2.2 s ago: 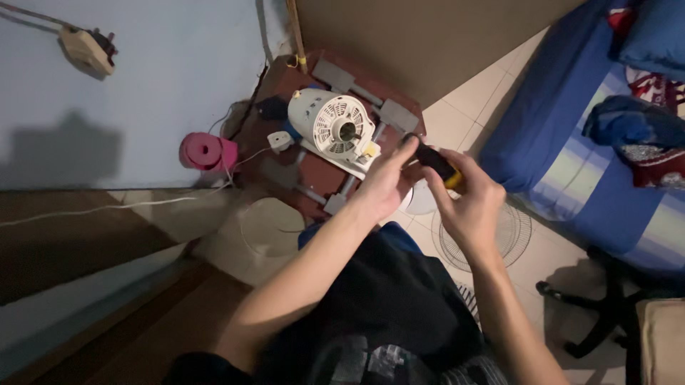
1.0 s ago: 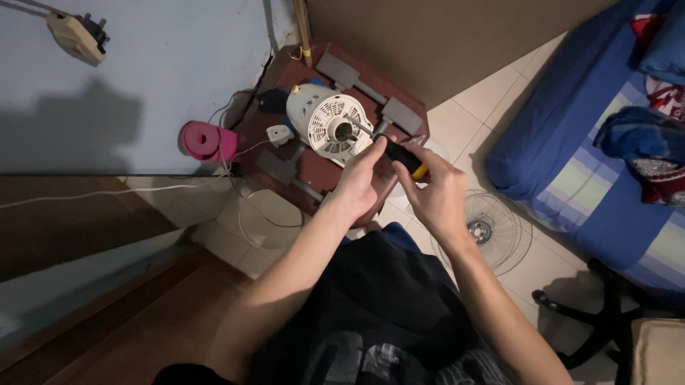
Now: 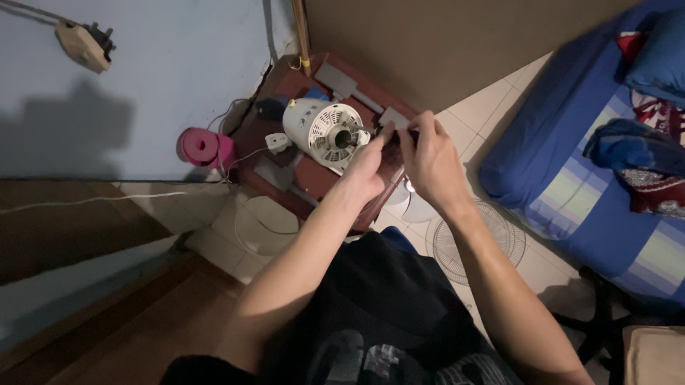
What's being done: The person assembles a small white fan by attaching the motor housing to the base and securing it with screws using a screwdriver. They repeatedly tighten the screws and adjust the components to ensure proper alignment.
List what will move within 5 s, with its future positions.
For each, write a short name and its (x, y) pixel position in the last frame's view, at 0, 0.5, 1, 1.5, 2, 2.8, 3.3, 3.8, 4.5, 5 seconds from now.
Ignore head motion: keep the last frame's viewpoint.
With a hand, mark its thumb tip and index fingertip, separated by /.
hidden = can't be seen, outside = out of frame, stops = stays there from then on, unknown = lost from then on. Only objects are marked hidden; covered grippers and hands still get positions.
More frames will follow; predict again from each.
black and yellow screwdriver: (387, 135) (384, 136) (383, 142) (387, 135) (386, 140) (381, 137) (380, 136) (382, 136) (370, 143) (377, 145)
left hand: (386, 128)/(398, 135) (382, 127)/(398, 129) (381, 125)/(395, 127) (377, 126)/(392, 135) (379, 129)/(390, 140) (385, 136)/(392, 138) (386, 132)/(393, 138) (378, 132)/(387, 136) (354, 137)/(372, 144) (361, 137)/(378, 142)
right hand: (401, 132)/(416, 126) (396, 143)/(408, 131) (393, 164)/(388, 148) (407, 161)/(407, 136) (401, 163)/(405, 141) (407, 156)/(424, 141) (406, 158)/(419, 146) (402, 156)/(417, 144) (383, 163)/(387, 147) (390, 169)/(394, 145)

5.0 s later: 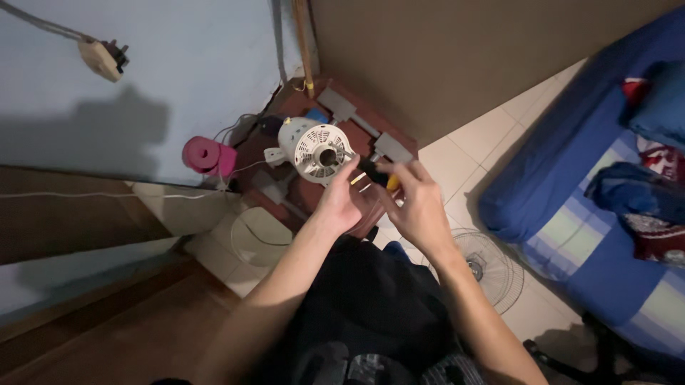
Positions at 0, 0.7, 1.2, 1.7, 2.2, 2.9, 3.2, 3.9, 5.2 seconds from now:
black and yellow screwdriver: (367, 168) (389, 161) (382, 158) (385, 162) (452, 160) (465, 240) (457, 239) (477, 337) outside
white round vented motor cover: (323, 154) (323, 154) (323, 154) (323, 154) (323, 154) (346, 160) (358, 162) (546, 271) outside
left hand: (354, 160)/(370, 165) (377, 154)/(385, 160) (370, 186)/(379, 190) (316, 198)/(312, 197) (326, 192)/(316, 162) (309, 175)/(350, 127) (322, 178)/(360, 125) (429, 259)/(480, 203) outside
right hand: (377, 191)/(381, 168) (397, 181)/(394, 161) (395, 178)/(399, 158) (400, 186)/(399, 167) (484, 183)/(483, 177) (445, 238)/(447, 258) (436, 238)/(439, 257) (460, 326)/(453, 342) outside

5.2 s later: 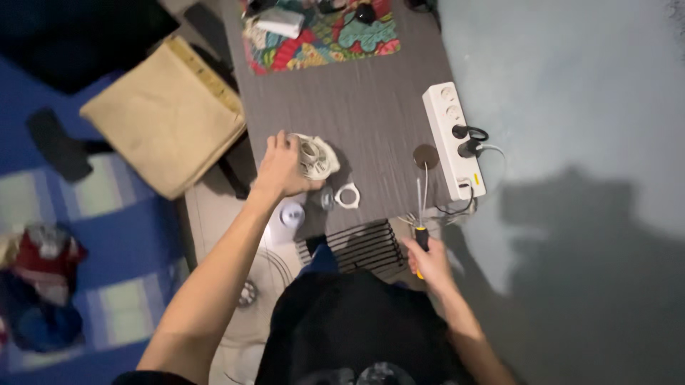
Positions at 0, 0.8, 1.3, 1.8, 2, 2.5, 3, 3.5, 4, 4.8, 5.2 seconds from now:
black and yellow screwdriver: (421, 231) (420, 217) (420, 220) (419, 217) (418, 222) (413, 217) (393, 211) (384, 196) stops
white round vented motor cover: (311, 157) (333, 137) (344, 144) (347, 148) (345, 150) (342, 141) (348, 141) (351, 143) (356, 146) stops
left hand: (320, 186)/(296, 141) (358, 148)/(367, 131) (350, 171)/(360, 122) (325, 138)/(313, 142) (324, 132)/(314, 140) (309, 119)/(311, 134) (316, 119)/(319, 129) (329, 121)/(330, 129) (349, 130)/(343, 135) stops
right hand: (406, 240)/(411, 251) (402, 221)/(408, 241) (403, 222)/(409, 241) (403, 223)/(409, 238) (403, 229)/(408, 240) (409, 233)/(413, 206) (389, 224)/(393, 199) (382, 207)/(387, 188) (385, 203)/(379, 180) (380, 195)/(376, 190) (378, 200)/(373, 195)

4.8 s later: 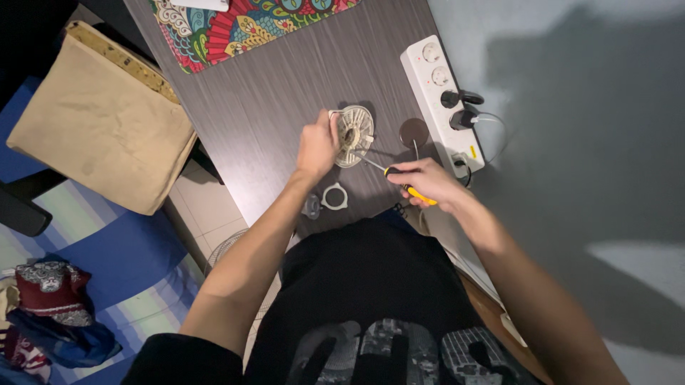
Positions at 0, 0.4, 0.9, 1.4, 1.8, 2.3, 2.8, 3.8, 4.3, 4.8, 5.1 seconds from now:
black and yellow screwdriver: (393, 174) (390, 175) (388, 175) (405, 166) (403, 166) (398, 163) (411, 162) (400, 165) (404, 175) (390, 157) (385, 151)
white round vented motor cover: (352, 136) (351, 136) (346, 132) (358, 137) (357, 139) (355, 141) (354, 148) (354, 147) (294, 126) (275, 115) (278, 103)
left hand: (337, 115)/(333, 119) (334, 114)/(330, 119) (324, 109)/(322, 116) (320, 114)/(325, 119) (323, 117)/(327, 125) (339, 121)/(332, 127) (347, 123)/(338, 128) (336, 123)/(337, 122) (275, 121)/(274, 121) (278, 133)/(281, 122) (289, 133)/(292, 121)
right hand: (389, 179)/(384, 171) (389, 185)/(382, 177) (387, 186)/(384, 172) (402, 178)/(406, 155) (405, 178)/(406, 154) (397, 175)/(394, 162) (406, 166)/(402, 160) (395, 177)/(397, 176) (401, 184)/(407, 173) (390, 171)/(397, 154) (383, 166)/(392, 148)

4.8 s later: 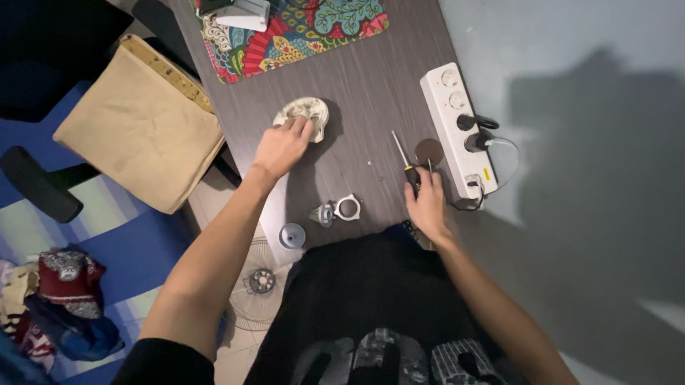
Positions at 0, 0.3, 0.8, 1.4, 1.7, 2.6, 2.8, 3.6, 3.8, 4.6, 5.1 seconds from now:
black and yellow screwdriver: (410, 171) (406, 165) (408, 150) (394, 176) (394, 176) (394, 176) (394, 176) (394, 176) (394, 176) hidden hidden
white round vented motor cover: (302, 120) (307, 110) (310, 100) (298, 130) (298, 130) (298, 130) (298, 130) (326, 122) (321, 130) outside outside
left hand: (303, 137)/(306, 127) (314, 139)/(318, 128) (316, 141)/(319, 119) (253, 290)/(255, 286) outside outside (298, 382)/(298, 376) (296, 123)/(295, 121) (297, 123)/(294, 123) outside outside
right hand: (408, 185)/(417, 168) (402, 179)/(413, 163) (406, 169)/(421, 144) (380, 245)/(392, 244) (359, 289)/(371, 282) (334, 345)/(339, 338) (355, 314)/(360, 311) (357, 117)/(360, 116) (348, 127)/(352, 127) outside outside

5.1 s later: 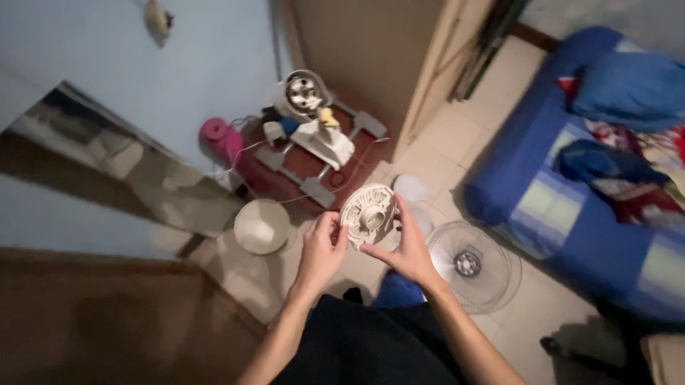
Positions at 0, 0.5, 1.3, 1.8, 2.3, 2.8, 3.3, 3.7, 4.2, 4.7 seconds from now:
white round vented motor cover: (369, 216) (362, 150) (343, 137) (337, 145) (336, 147) (339, 149) (341, 150) stops
left hand: (347, 225)/(342, 222) (349, 172)/(340, 171) (321, 152)/(315, 152) (316, 163)/(309, 165) (314, 163)/(306, 166) (316, 165)/(307, 166) (317, 162)/(304, 161) (321, 154)/(307, 150) (317, 157)/(304, 152) (325, 183)/(345, 127)
right hand: (365, 250)/(398, 195) (353, 193)/(382, 133) (345, 182)/(368, 133) (340, 185)/(361, 138) (339, 189)/(361, 141) stops

